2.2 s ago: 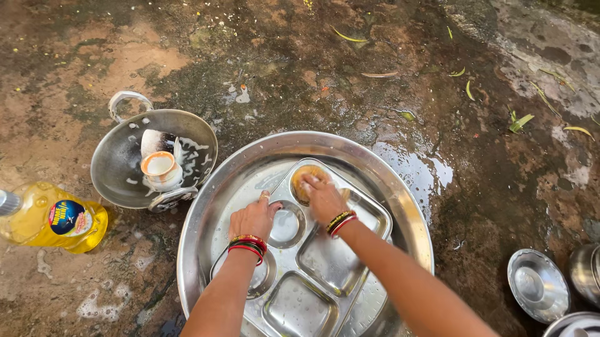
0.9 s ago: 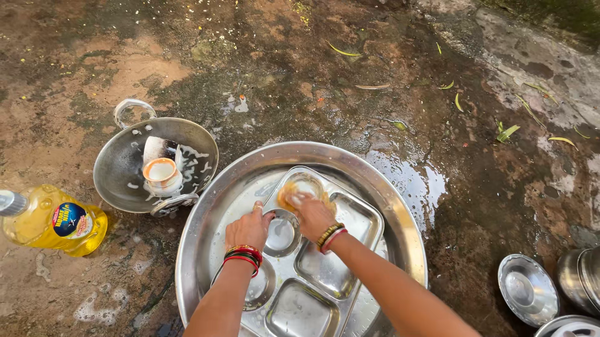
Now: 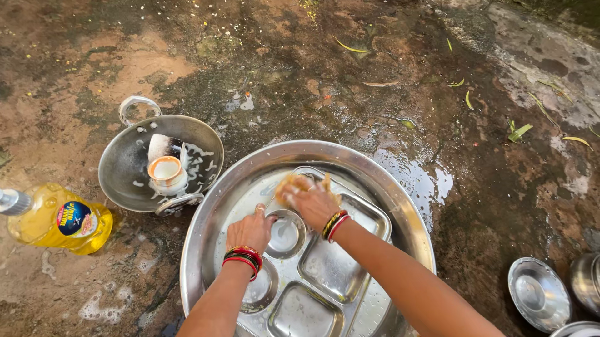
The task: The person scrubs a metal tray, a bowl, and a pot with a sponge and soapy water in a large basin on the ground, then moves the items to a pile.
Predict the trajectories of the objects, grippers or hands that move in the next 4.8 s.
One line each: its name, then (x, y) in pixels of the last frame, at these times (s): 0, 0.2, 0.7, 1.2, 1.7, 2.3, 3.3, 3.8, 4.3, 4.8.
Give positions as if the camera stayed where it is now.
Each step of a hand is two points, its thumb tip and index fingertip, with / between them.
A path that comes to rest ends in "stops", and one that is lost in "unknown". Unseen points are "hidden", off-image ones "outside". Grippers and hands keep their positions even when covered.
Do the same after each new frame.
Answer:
steel compartment tray: (302, 262) (302, 264) (301, 267) (306, 265) (311, 257) stops
orange scrubbing sponge: (292, 188) (309, 172) (341, 193) (316, 244) (341, 172) (305, 175) (334, 181) (306, 187) (330, 182) (313, 247)
left hand: (273, 219)/(262, 212) (274, 219)/(262, 211) (271, 221)/(257, 217) (283, 255)/(278, 218) (294, 251)/(287, 202) (291, 241)/(286, 202) stops
right hand: (298, 205)/(285, 197) (312, 188)/(302, 173) (339, 209)/(337, 192) (327, 257)/(313, 241) (338, 198)/(331, 178) (316, 199)/(305, 184) (326, 199)/(329, 187) (307, 196)/(305, 190) (323, 203)/(322, 196) (325, 254)/(315, 243)

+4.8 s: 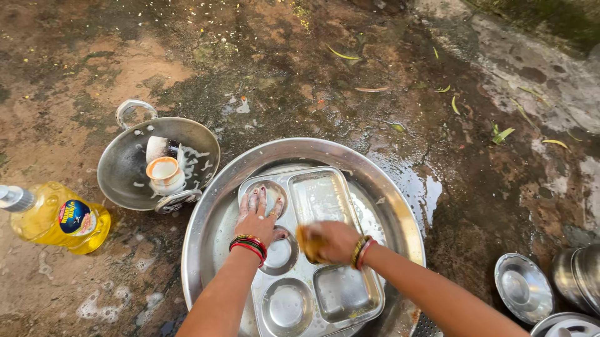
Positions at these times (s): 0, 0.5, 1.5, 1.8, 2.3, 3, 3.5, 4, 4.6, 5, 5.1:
steel compartment tray: (306, 250) (308, 244) (312, 245) (310, 248) (317, 225) (295, 188) (292, 183) (292, 190) (295, 193) stops
orange scrubbing sponge: (309, 241) (304, 208) (343, 191) (328, 188) (281, 170) (277, 225) (280, 213) (284, 206) (277, 198) (262, 202) (255, 206)
left hand: (287, 235)/(282, 198) (286, 234)/(280, 197) (290, 227)/(276, 191) (267, 210)/(244, 198) (263, 189)/(262, 174) (250, 190)/(245, 177) (249, 192)/(240, 172) (245, 197)/(242, 182) (243, 189)/(244, 179) (214, 186)/(245, 179) (210, 186)/(249, 175)
right hand: (321, 247)/(311, 236) (307, 224)/(302, 215) (333, 209)/(335, 197) (325, 206)/(322, 190) (285, 196)/(276, 175) (286, 234)/(280, 221) (286, 223)/(279, 211) (295, 221)/(286, 204) (281, 217)/(270, 197) (282, 210)/(264, 188) (269, 217)/(244, 201)

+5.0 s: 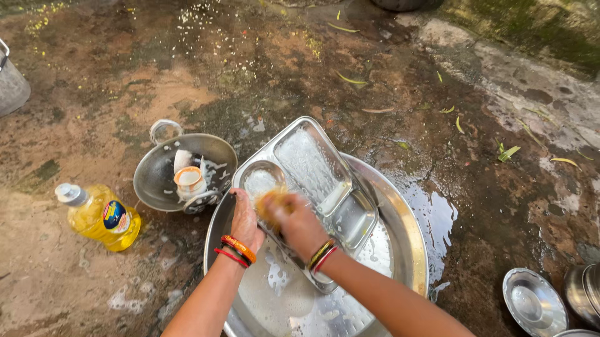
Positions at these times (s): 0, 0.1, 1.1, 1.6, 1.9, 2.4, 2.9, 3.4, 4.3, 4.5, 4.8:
steel compartment tray: (302, 199) (302, 199) (300, 189) (297, 195) (302, 195) (305, 202) (299, 199) (292, 179) (288, 174) (282, 173) (287, 170)
orange scrubbing sponge: (272, 203) (266, 206) (293, 217) (323, 186) (313, 136) (311, 139) (346, 165) (337, 168) (319, 177) (288, 191) (273, 208)
left hand: (232, 188)/(258, 186) (228, 187)/(262, 182) (260, 182)/(253, 167) (250, 184)/(245, 173) (260, 178)/(257, 165) (262, 180)/(261, 169) (254, 171)/(250, 162) (247, 159)/(243, 153) (239, 158)/(234, 153) stops
right hand: (290, 211)/(274, 190) (278, 217)/(257, 201) (294, 226)/(284, 221) (328, 203)/(320, 182) (321, 152)/(311, 136) (321, 154)/(311, 133) (350, 178)/(351, 156) (341, 184)/(344, 167) (316, 191)/(317, 177) (291, 210)/(287, 195) (282, 214)/(272, 202)

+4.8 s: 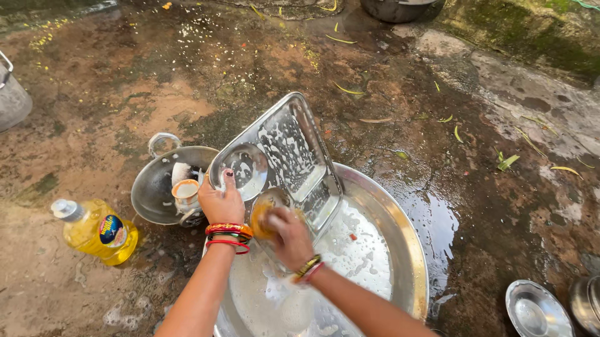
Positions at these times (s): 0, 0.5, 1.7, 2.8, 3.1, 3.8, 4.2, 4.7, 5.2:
steel compartment tray: (278, 181) (263, 190) (259, 184) (267, 179) (264, 183) (262, 186) (262, 184) (267, 185) (267, 182)
orange scrubbing sponge: (264, 219) (297, 217) (320, 193) (285, 205) (298, 199) (320, 172) (333, 202) (324, 191) (323, 182)
left hand: (229, 171)/(225, 166) (208, 190)/(201, 183) (207, 175)/(201, 170) (218, 175)/(215, 168) (214, 178)/(208, 172) (211, 186)/(206, 179) (211, 186)/(204, 178) (217, 182)/(209, 181) (219, 181)/(214, 177)
right hand: (275, 226)/(263, 213) (307, 228)/(299, 215) (319, 214)/(315, 197) (286, 218)/(284, 206) (296, 213)/(298, 197) (321, 183)/(321, 167) (340, 198)/(343, 199) (323, 204)/(322, 189) (311, 203)/(320, 187)

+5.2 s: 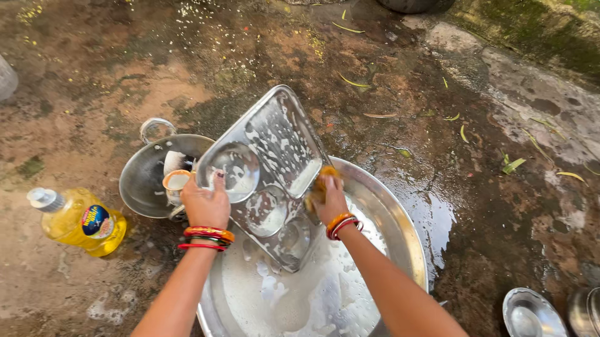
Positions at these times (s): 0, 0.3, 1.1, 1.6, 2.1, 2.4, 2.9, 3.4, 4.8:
steel compartment tray: (269, 177) (271, 176) (271, 178) (272, 182) (269, 177) (273, 177) (269, 178) (276, 179) (295, 177)
orange scrubbing sponge: (326, 179) (306, 224) (294, 231) (290, 233) (277, 240) (294, 258) (304, 247) (330, 202) (315, 171)
left hand: (219, 174)/(214, 170) (215, 174)/(209, 172) (215, 175)/(208, 172) (218, 177)/(210, 175) (214, 175)/(209, 171) (220, 168)/(214, 165) (216, 172)/(210, 168) (221, 174)/(215, 171) (248, 161)/(245, 146)
right hand: (313, 199)/(322, 184) (302, 242)/(308, 225) (288, 248)/(289, 235) (287, 243)/(291, 229) (287, 258)/(280, 245) (300, 271)/(286, 268) (316, 261)/(310, 260) (333, 219)/(330, 201) (309, 182)/(322, 164)

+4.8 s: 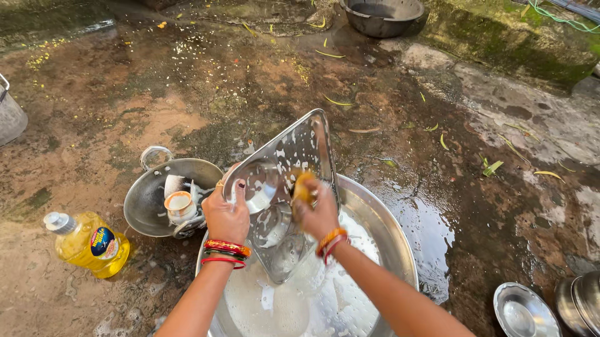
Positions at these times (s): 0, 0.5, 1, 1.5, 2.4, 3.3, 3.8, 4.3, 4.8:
steel compartment tray: (284, 192) (288, 196) (294, 195) (291, 202) (291, 194) (304, 190) (309, 191) (308, 195) (296, 195)
orange scrubbing sponge: (305, 187) (303, 197) (271, 185) (274, 250) (326, 192) (323, 200) (327, 156) (343, 160) (322, 199)
left hand: (240, 180)/(237, 166) (246, 178)/(244, 167) (247, 182)/(251, 183) (231, 181)/(241, 198) (253, 185)/(251, 166) (267, 179)/(269, 160) (273, 179)/(279, 158) (268, 177)/(271, 158) (259, 176)/(259, 157)
right hand: (300, 198)/(310, 180) (307, 212)/(307, 198) (282, 210)/(269, 185) (285, 261)/(265, 251) (332, 210)/(327, 192) (330, 216)/(327, 199) (327, 176)/(330, 150) (348, 173)/(344, 159) (333, 210)/(327, 199)

